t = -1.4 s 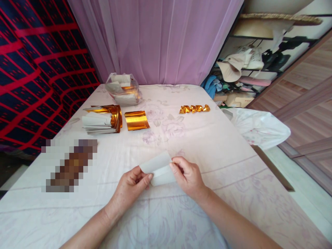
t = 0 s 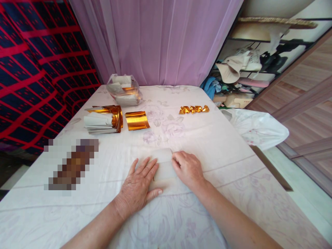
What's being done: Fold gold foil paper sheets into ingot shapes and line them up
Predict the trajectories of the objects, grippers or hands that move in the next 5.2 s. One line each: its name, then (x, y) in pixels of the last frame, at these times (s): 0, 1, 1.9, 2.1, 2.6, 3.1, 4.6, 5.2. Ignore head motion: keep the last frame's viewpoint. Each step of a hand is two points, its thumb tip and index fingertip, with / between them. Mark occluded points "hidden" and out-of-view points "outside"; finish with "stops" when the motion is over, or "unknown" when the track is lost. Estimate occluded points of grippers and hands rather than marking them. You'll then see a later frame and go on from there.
gold foil paper sheet with white back: (162, 167) (162, 168) (164, 164) (162, 162) (162, 159) stops
left hand: (162, 192)/(159, 166) (160, 187)/(159, 164) (158, 173)/(158, 165) (161, 174)/(159, 165) (156, 167)/(157, 167) (153, 167)/(159, 163) (169, 187)/(167, 167) (170, 187)/(167, 167)
right hand: (174, 159)/(172, 159) (170, 178)/(167, 166) (169, 179)/(168, 165) (171, 171)/(169, 170) (172, 161)/(173, 165) stops

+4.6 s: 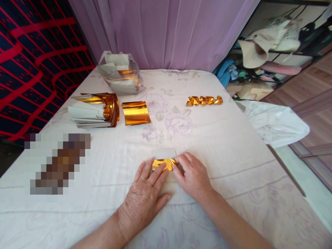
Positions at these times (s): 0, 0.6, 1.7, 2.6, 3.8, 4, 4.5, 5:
left hand: (171, 193)/(169, 170) (171, 194)/(169, 170) (171, 195)/(169, 170) (169, 192)/(169, 170) (160, 184)/(159, 168) (164, 186)/(163, 168) stops
right hand: (176, 164)/(175, 166) (175, 161)/(176, 165) (171, 165)/(174, 164) (172, 166)/(167, 164) (168, 185)/(166, 161) (168, 184)/(166, 161) (167, 189)/(163, 168) (176, 177)/(170, 170)

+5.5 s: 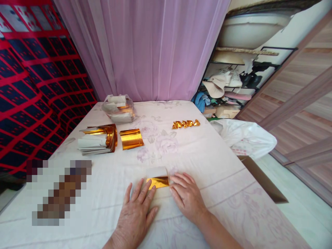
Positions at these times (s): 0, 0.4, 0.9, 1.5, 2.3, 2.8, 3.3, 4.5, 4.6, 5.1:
left hand: (155, 204)/(156, 187) (154, 204)/(155, 186) (150, 202)/(155, 184) (147, 199)/(151, 192) (148, 196)/(152, 192) (146, 194)/(150, 178) (152, 201)/(155, 187) (152, 193)/(153, 189) (150, 190)/(152, 189) (149, 190)/(149, 191)
right hand: (173, 185)/(169, 187) (164, 182)/(164, 172) (167, 180)/(164, 180) (174, 191)/(167, 193) (172, 186)/(168, 183) (166, 178)/(168, 183) (168, 179)/(164, 179) (159, 188)/(157, 190) (159, 189)/(157, 191) (160, 188)/(161, 192)

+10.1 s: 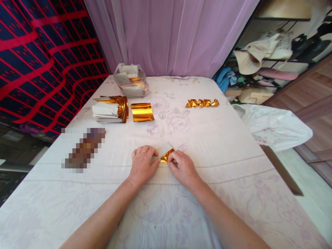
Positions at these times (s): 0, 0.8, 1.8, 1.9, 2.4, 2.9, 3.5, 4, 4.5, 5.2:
left hand: (158, 158)/(157, 157) (162, 162)/(164, 162) (163, 165)/(162, 157) (162, 164)/(161, 157) (160, 161)/(160, 156) (159, 161)/(160, 157) stops
right hand: (171, 161)/(169, 164) (171, 161)/(168, 163) (176, 159)/(169, 157) (178, 160)/(168, 158) (174, 159)/(168, 157) (170, 161)/(167, 162) (167, 163)/(167, 166) (168, 163)/(168, 165) stops

